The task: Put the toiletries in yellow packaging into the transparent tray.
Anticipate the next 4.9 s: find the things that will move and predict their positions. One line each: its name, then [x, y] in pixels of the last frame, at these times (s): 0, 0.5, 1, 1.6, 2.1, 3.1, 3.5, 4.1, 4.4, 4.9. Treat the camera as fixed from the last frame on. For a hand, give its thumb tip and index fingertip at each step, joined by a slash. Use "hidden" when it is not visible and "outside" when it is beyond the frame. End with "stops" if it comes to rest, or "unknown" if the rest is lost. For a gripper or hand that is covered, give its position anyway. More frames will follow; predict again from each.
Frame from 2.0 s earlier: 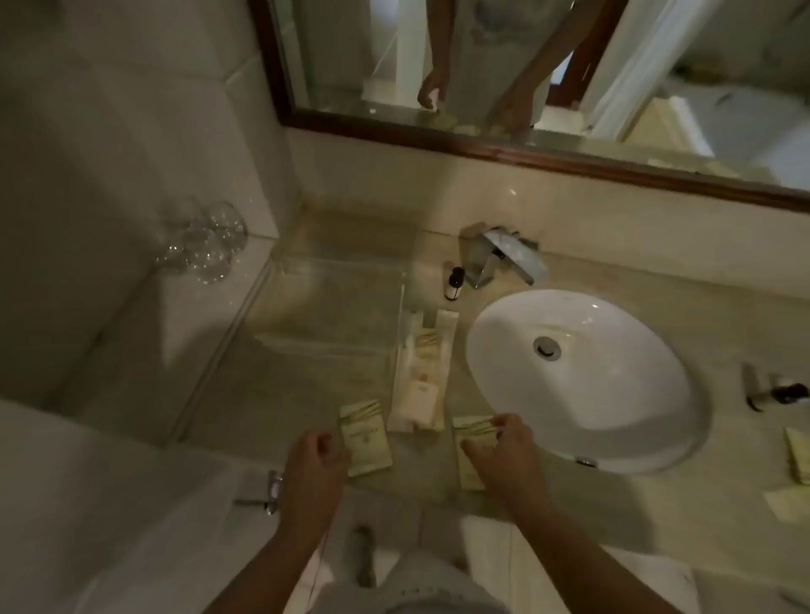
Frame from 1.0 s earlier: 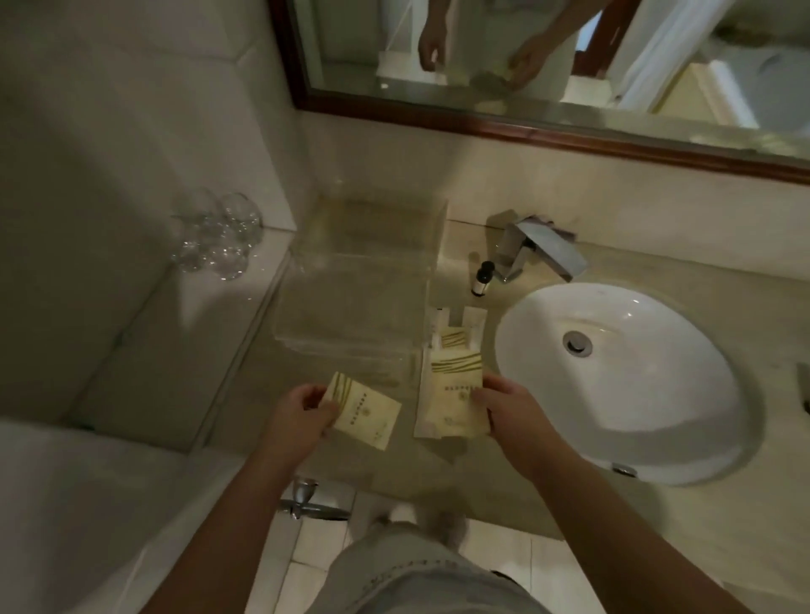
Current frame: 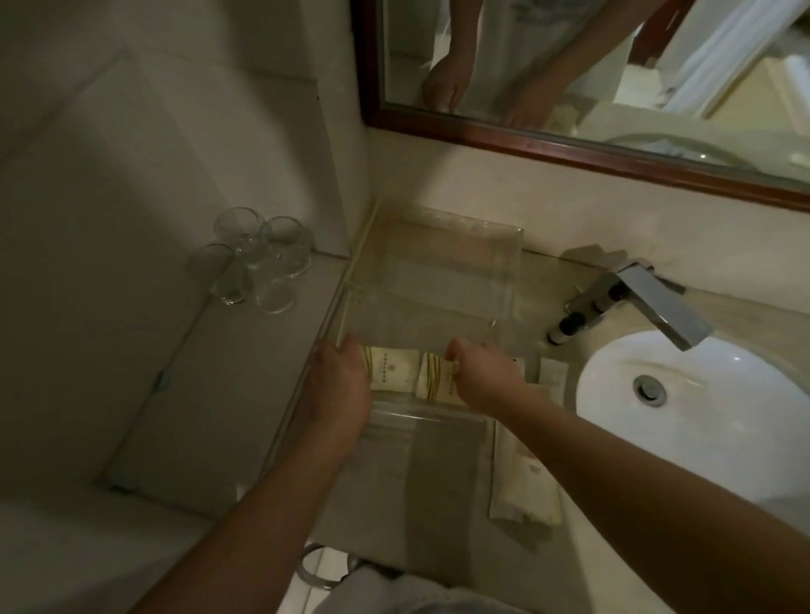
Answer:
long white packet: [500, 475] [500, 475] [500, 475] [535, 438] [539, 507] [403, 387] [383, 361] [380, 343] [406, 335] [414, 318]
long white packet: [551, 386] [551, 386] [551, 386] [547, 432] [588, 404] [502, 354] [479, 341] [472, 334] [477, 322] [485, 323]
left hand: [349, 376]/[350, 351] [401, 376]/[415, 362] [442, 395]/[448, 393] [520, 456]/[513, 459] [503, 501]/[494, 501] [414, 393]/[401, 365] [398, 340]/[413, 341] [386, 331]/[387, 327] [407, 327]/[404, 329] [424, 328]/[419, 322]
right hand: [457, 373]/[447, 355] [443, 386]/[444, 358] [526, 367]/[528, 356] [546, 420]/[558, 426] [597, 392]/[596, 398] [499, 329]/[494, 333] [476, 314]/[472, 320] [467, 307]/[464, 316] [470, 303]/[468, 301] [487, 313]/[481, 319]

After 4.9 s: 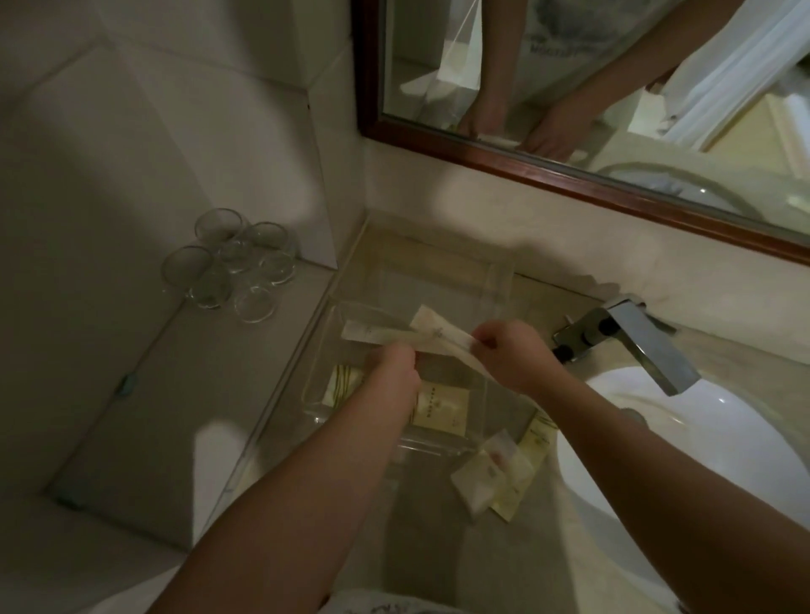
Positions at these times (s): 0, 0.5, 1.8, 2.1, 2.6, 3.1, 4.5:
long white packet: [471, 349] [394, 362] [402, 357] stops
long yellow packet: [526, 465] [526, 465] [526, 465] [526, 465] [557, 478] [573, 486] [390, 417]
small white item in clear wrapper: [483, 476] [483, 476] [483, 476] [483, 476] [494, 448] [481, 469] [319, 380]
left hand: [408, 348]/[404, 341] [345, 384]/[357, 369] [394, 391]/[399, 357] [478, 424]/[483, 411] [497, 474]/[501, 451] [502, 502]/[489, 490] [296, 389]/[294, 376]
right hand: [473, 341]/[467, 346] [405, 355]/[398, 363] [497, 379]/[496, 362] [561, 430]/[577, 408] [528, 449]/[569, 408] [529, 445]/[571, 412] [412, 398]/[403, 389]

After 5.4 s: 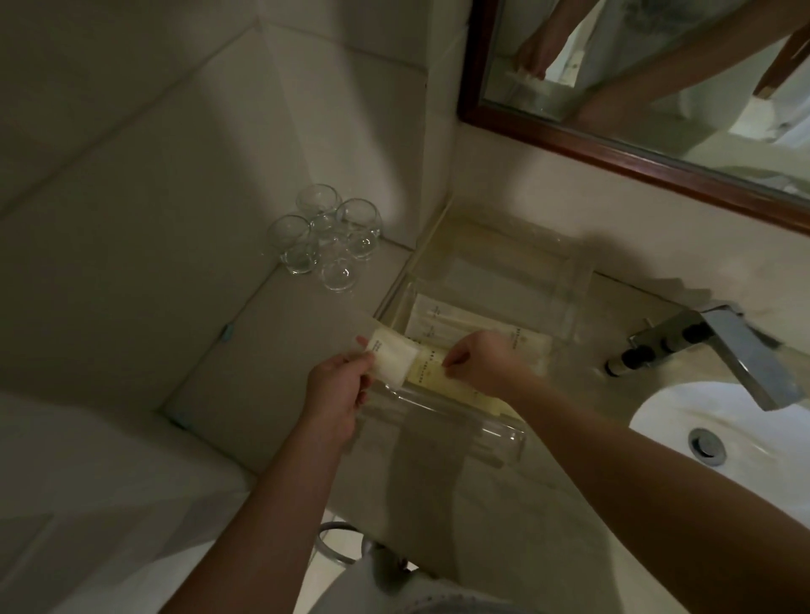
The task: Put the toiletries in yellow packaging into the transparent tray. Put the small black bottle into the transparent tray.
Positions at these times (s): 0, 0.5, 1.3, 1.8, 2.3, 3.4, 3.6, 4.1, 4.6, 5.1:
long yellow packet: [462, 384] [440, 379] stops
small white item in clear wrapper: [391, 356] [446, 365] [524, 380] [512, 372] [523, 369] stops
left hand: [374, 359]/[372, 356] [433, 366]/[435, 363] [465, 396]/[472, 383] [489, 389]/[501, 368] [511, 398]/[521, 371] [606, 517]/[611, 496] outside outside outside outside
right hand: [448, 371]/[446, 366] [473, 369]/[464, 363] [535, 392]/[533, 404] [530, 380]/[540, 403] [535, 366]/[553, 398] [717, 567]/[719, 568] outside outside outside outside

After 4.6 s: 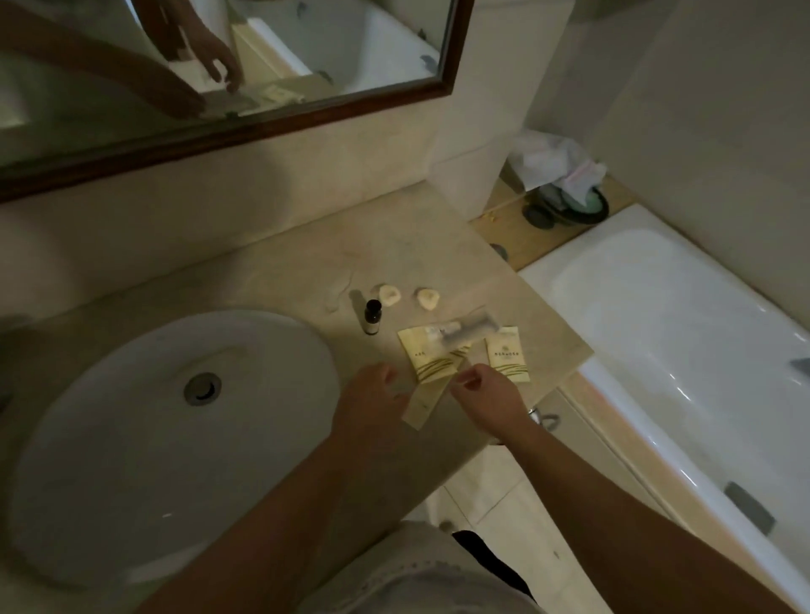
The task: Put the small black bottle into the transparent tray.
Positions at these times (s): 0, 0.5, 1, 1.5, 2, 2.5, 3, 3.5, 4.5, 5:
narrow yellow packet: [427, 400] [427, 400] [416, 393] [389, 404] [282, 448] [162, 503] outside outside outside outside
small black bottle: [372, 317] [372, 317] [372, 317] [372, 317] [364, 317] [236, 387] [61, 529] outside outside outside
left hand: [405, 392]/[397, 373] [435, 386]/[411, 375] [424, 399]/[412, 396] [376, 408]/[374, 406] [238, 463]/[232, 466] [83, 546]/[81, 546] outside outside outside outside
right hand: [453, 383]/[458, 381] [456, 352]/[455, 350] [433, 372]/[416, 365] [382, 325]/[384, 293] [359, 324]/[367, 318] [219, 407]/[237, 388] [25, 562]/[34, 553] outside outside outside

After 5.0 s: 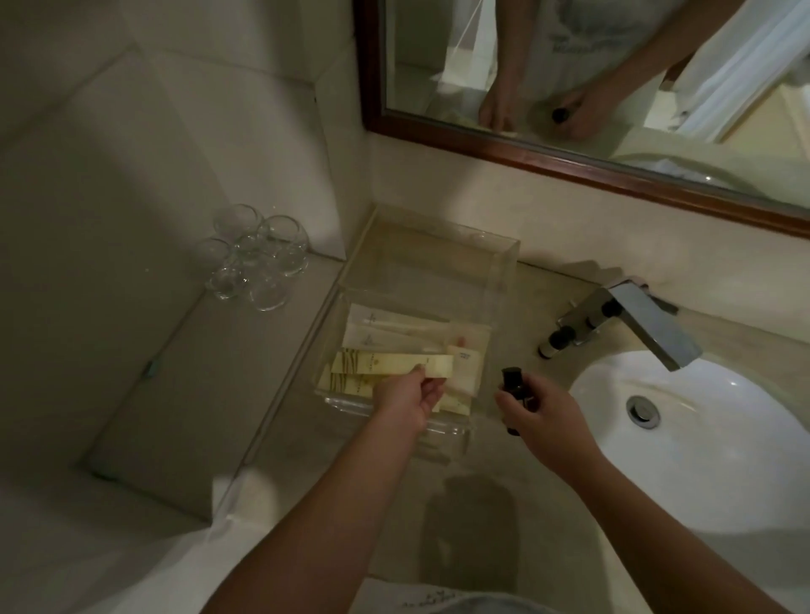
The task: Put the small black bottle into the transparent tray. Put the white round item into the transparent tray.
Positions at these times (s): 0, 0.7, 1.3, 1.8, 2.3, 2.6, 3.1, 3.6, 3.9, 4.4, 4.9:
narrow yellow packet: [396, 365] [365, 360] [394, 371] stops
small black bottle: [515, 398] [505, 381] [387, 340] [361, 344] [374, 345] [372, 348] [374, 347] [374, 347] [370, 346] [360, 342] [360, 342]
small black bottle: [557, 342] [557, 342] [557, 342] [557, 342] [557, 342] [555, 341] [418, 351] [410, 356] stops
left hand: [428, 369]/[429, 372] [427, 376]/[418, 360] [383, 395]/[356, 360] [375, 390]/[357, 359] [373, 358]/[376, 339] [366, 360]/[373, 348] [368, 351]/[378, 332] [367, 351]/[377, 331] [371, 353]/[373, 325] [549, 451]/[552, 417] outside
right hand: [499, 392]/[500, 383] [491, 377]/[491, 363] [391, 349]/[385, 332] [364, 348]/[367, 323] [555, 362]/[595, 356] [542, 344]/[548, 341] [409, 358]/[413, 339] [401, 358]/[404, 343] [429, 363]/[438, 334] [638, 497]/[651, 464] outside

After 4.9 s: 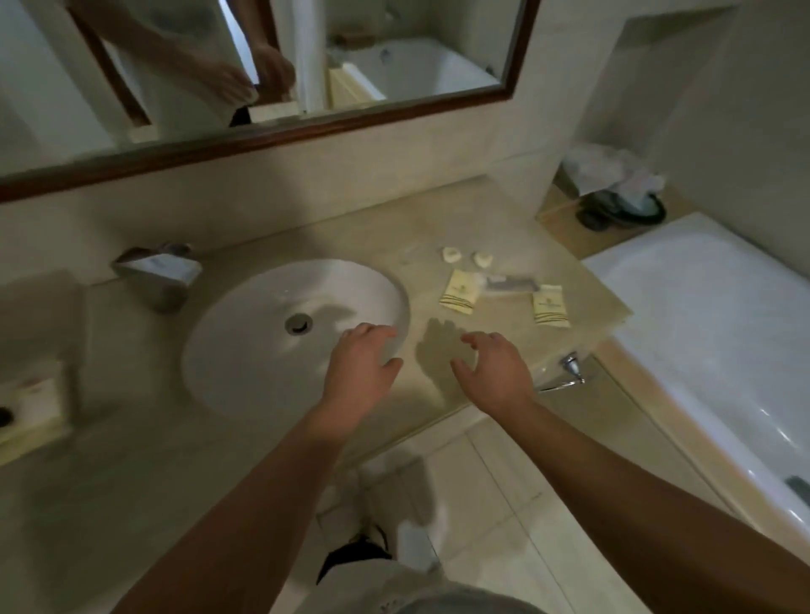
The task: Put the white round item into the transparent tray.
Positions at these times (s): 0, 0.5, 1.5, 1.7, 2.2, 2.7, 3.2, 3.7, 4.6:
yellow square sachet: [461, 291] [461, 291] [465, 289] [463, 300] [351, 332] [21, 552] outside outside outside
yellow square sachet: [551, 305] [551, 305] [543, 317] [551, 308] [417, 284] [163, 449] [45, 438] [29, 422] [14, 443]
left hand: [398, 359]/[394, 332] [457, 293]/[454, 276] [472, 301]/[455, 290] [458, 300]/[451, 300] [357, 336]/[348, 337] [38, 559]/[17, 561] outside outside outside
right hand: [453, 361]/[463, 338] [504, 295]/[513, 284] [544, 303]/[548, 280] [556, 288]/[558, 287] [428, 274]/[429, 273] [167, 437]/[148, 422] [36, 417]/[5, 417] [9, 399]/outside outside

